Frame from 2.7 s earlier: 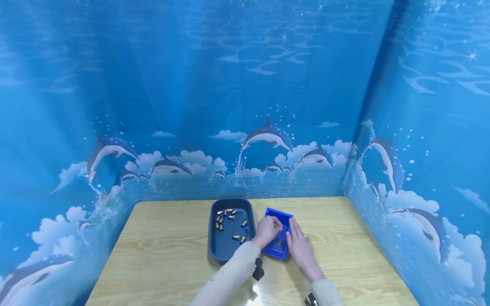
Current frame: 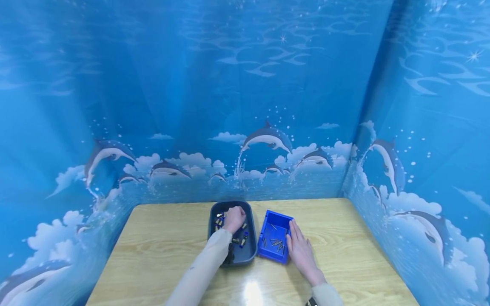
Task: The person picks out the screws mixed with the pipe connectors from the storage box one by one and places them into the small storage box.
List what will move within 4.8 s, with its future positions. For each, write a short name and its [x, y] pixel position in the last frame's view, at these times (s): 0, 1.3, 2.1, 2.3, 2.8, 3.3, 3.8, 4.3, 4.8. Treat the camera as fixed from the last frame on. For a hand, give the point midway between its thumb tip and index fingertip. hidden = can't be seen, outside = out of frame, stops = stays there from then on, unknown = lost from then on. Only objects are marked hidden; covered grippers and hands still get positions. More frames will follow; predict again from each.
small metal screw: hidden hidden [245, 223] [246, 223] [255, 221] [273, 225] [279, 233] hidden hidden
left hand: [242, 218] [238, 224] [243, 224] [245, 223] [254, 218] [271, 223] [278, 235] stops

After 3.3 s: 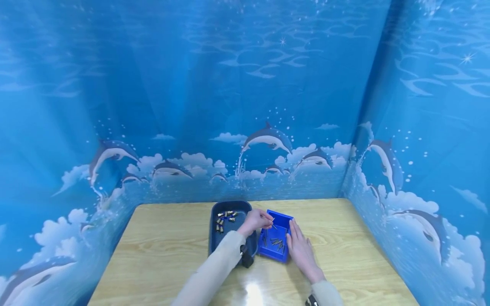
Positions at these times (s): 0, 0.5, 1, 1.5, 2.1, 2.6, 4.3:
left hand: [272, 222] [278, 234] [277, 238] [277, 237] [278, 226] [248, 215] unknown

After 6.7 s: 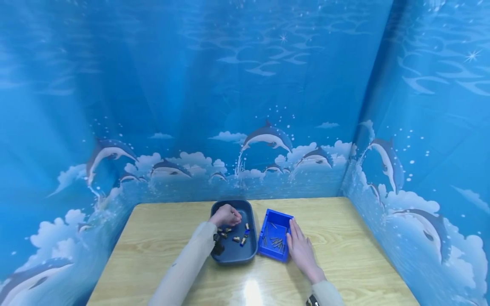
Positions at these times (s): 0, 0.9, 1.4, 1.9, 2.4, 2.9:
small metal screw: [240, 220] [267, 217] hidden hidden hidden hidden
left hand: [240, 220] [269, 220] [276, 229] [277, 236] [277, 232] [277, 227]

